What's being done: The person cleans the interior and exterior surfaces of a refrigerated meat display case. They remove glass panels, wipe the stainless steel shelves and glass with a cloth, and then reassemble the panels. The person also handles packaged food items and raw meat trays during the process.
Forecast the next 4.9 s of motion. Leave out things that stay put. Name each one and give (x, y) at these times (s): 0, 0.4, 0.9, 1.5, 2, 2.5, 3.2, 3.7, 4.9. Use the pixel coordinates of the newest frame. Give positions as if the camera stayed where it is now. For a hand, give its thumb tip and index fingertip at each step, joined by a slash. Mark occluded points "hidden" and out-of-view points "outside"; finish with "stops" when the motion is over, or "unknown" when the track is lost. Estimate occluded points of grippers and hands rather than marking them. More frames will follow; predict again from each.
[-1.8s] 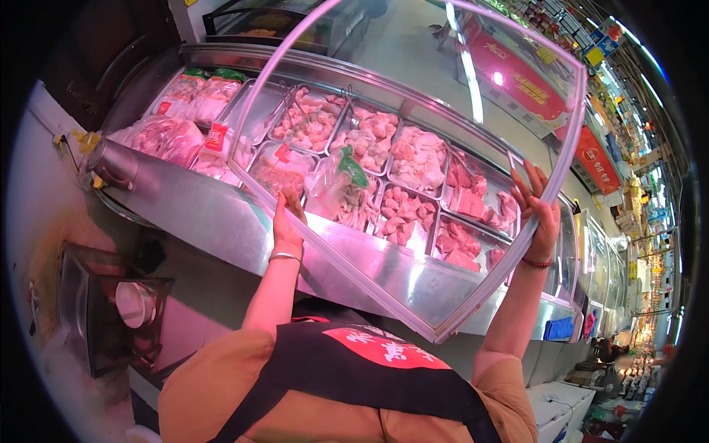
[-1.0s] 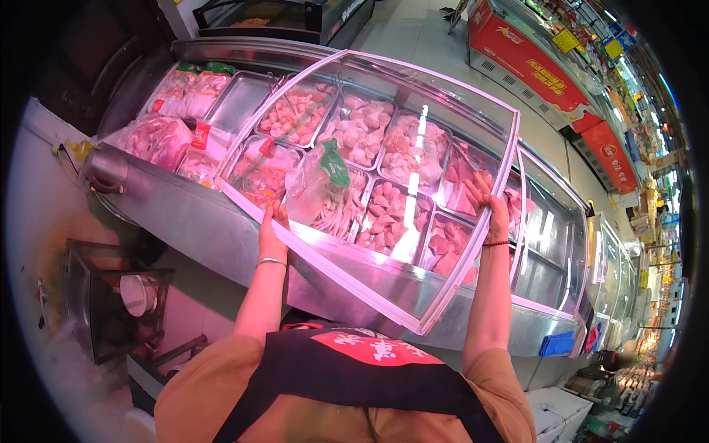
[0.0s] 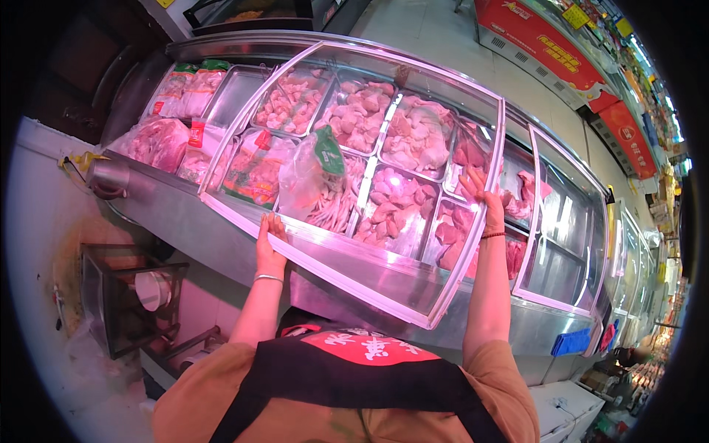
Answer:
framed curved glass panel: (366, 166) (375, 160) (393, 157) (372, 178) (353, 184) (370, 153) (390, 147) (393, 154) (414, 165)
left hand: (264, 220)/(265, 214) (280, 217)/(283, 212) (302, 221)/(308, 220) (298, 233)/(306, 247) (232, 171)/(234, 167) (250, 140)/(252, 159) (252, 139)/(249, 156) (252, 139)/(250, 138) (298, 138)/(297, 138)
right hand: (481, 194)/(476, 172) (480, 178)/(477, 182) (487, 170)/(485, 177) (484, 230)/(477, 241) (485, 234)/(487, 237) (488, 217)/(483, 230) (492, 216)/(484, 234) (476, 225)/(490, 222) (500, 305)/(510, 304)

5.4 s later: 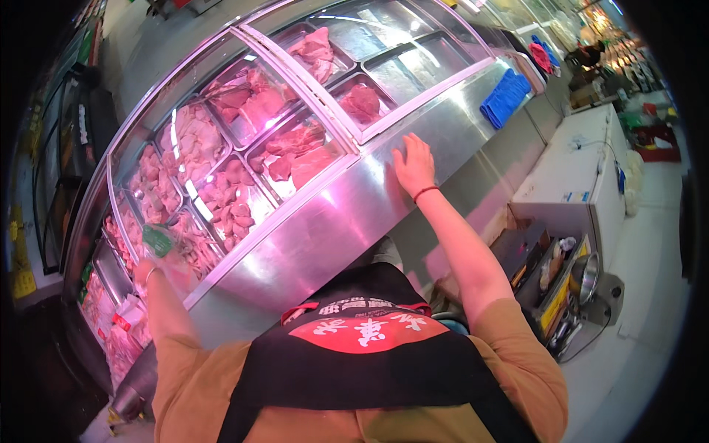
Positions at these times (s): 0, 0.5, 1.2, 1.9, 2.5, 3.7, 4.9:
framed curved glass panel: (222, 161) (241, 133) (244, 119) (213, 157) (205, 157) (166, 237) (166, 237)
framed curved glass panel: (371, 61) (371, 61) (414, 33) (395, 30) (395, 30) (395, 30) hidden
left hand: (140, 247)/(141, 255) (352, 118)/(327, 123) (385, 95)/(377, 96) (229, 210)/(223, 202) (157, 263)/(166, 267) (267, 299)/(262, 290) (220, 434)/(218, 430)
right hand: (394, 153)/(404, 136) (371, 129)/(371, 109) (399, 121)/(398, 104) (351, 151)/(343, 133) (321, 161)/(321, 137) (270, 246)/(263, 245) (200, 401)/(197, 397)

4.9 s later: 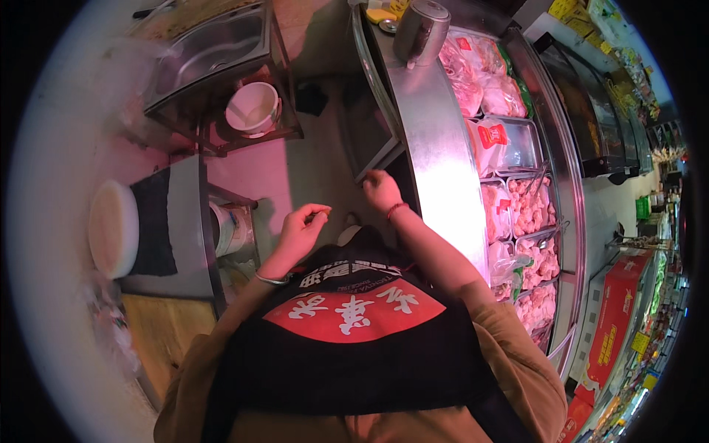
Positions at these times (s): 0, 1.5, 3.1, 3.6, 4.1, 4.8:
framed curved glass panel: (371, 105) (336, 63) (525, 215) (574, 261) (585, 285) (572, 289)
left hand: (323, 213)/(327, 208) (281, 156)/(285, 159) (364, 95)/(362, 105) (505, 22)/(506, 29) (580, 89)/(580, 91) (565, 116)/(564, 118)
right hand: (365, 182)/(367, 173) (345, 73)/(352, 76) unknown

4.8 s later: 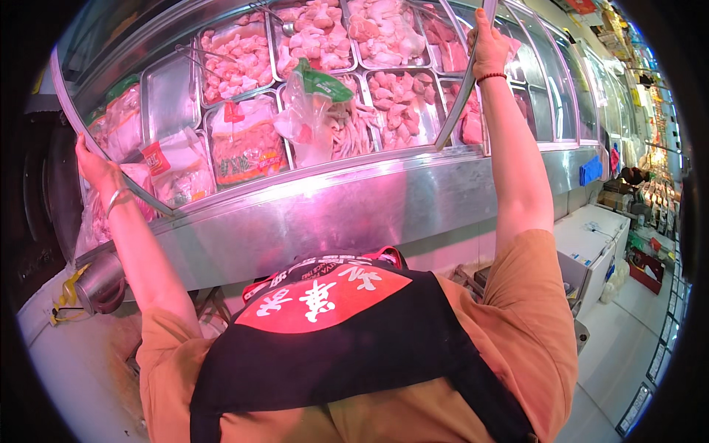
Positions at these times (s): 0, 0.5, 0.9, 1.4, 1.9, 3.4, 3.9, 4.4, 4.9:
framed curved glass panel: (277, 72) (274, 70) (283, 54) (281, 72) (242, 92) (100, 174) (106, 169) stops
framed curved glass panel: hidden hidden hidden hidden hidden hidden (130, 316) (144, 331) (155, 307)
left hand: (80, 138)/(85, 128) (103, 119)/(109, 115) (136, 106)/(141, 108) (155, 109)/(154, 115) (205, 184)/(181, 173) (195, 220)/(177, 217) (166, 287)/(167, 296) (201, 320)/(194, 320) (239, 327)/(236, 325)
right hand: (479, 12)/(476, 33) (457, 15)/(457, 34) (419, 23)/(426, 41) (414, 38)/(420, 53) (428, 58)/(430, 63) (146, 153)/(154, 137) (216, 211)/(216, 203) (176, 301)/(168, 296) (157, 286)/(150, 280)

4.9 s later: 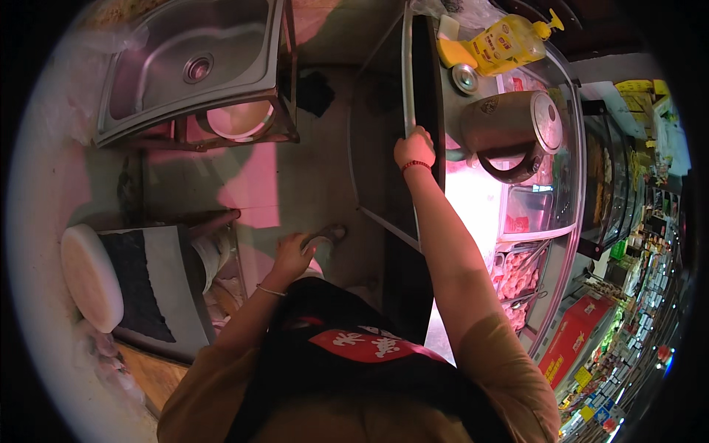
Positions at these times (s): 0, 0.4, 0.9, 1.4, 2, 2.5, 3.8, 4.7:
framed curved glass panel: (388, 127) (374, 133) (389, 169) (485, 238) (504, 377) (511, 413) (514, 389) (514, 345)
left hand: (315, 249)/(309, 234) (316, 262)/(312, 252) (315, 230)/(312, 233) (329, 193)/(338, 195) (337, 124)/(338, 132) (639, 346)/(635, 314) (591, 268)/(587, 265) (539, 245)/(531, 229)
right hand: (404, 140)/(415, 134) (389, 129)/(397, 124) (494, 190)/(492, 175) (601, 361)/(616, 332) outside/(560, 439) outside (497, 433)/(488, 429) (483, 388)/(477, 387)

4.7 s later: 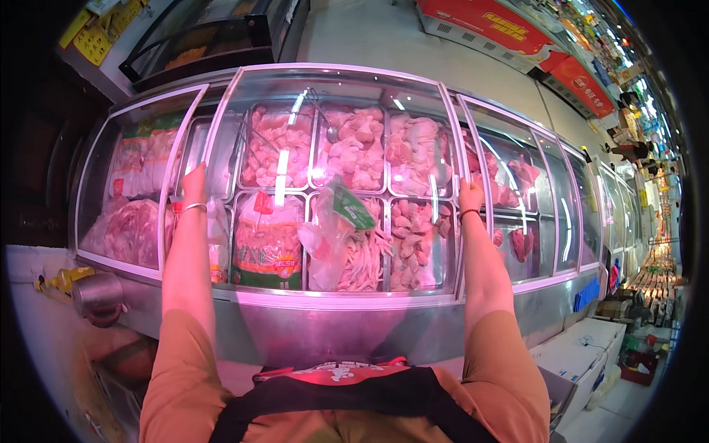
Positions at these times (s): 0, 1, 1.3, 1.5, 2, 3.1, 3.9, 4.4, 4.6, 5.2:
framed curved glass panel: (526, 188) (526, 188) (526, 188) (526, 188) (520, 198) (473, 193) (480, 196) stops
framed curved glass panel: (335, 172) (280, 189) (275, 183) (287, 182) (290, 180) (289, 173) (294, 185) (280, 188) stops
left hand: (203, 163)/(196, 173) (171, 229)/(159, 226) (157, 234)/(152, 229) (158, 233)/(152, 226) (157, 231)/(151, 224) (167, 228)/(155, 219) (268, 278)/(263, 262) (280, 287)/(272, 269) (293, 297)/(284, 278) (300, 322)/(292, 292)
right hand: (462, 178)/(461, 186) (423, 173)/(425, 185) (411, 173)/(412, 179) (456, 193)/(472, 190) (490, 239)/(493, 240) (401, 225)/(419, 228) (399, 222)/(414, 227) (380, 281)/(398, 268) (371, 299)/(385, 284) (367, 320)/(373, 300)

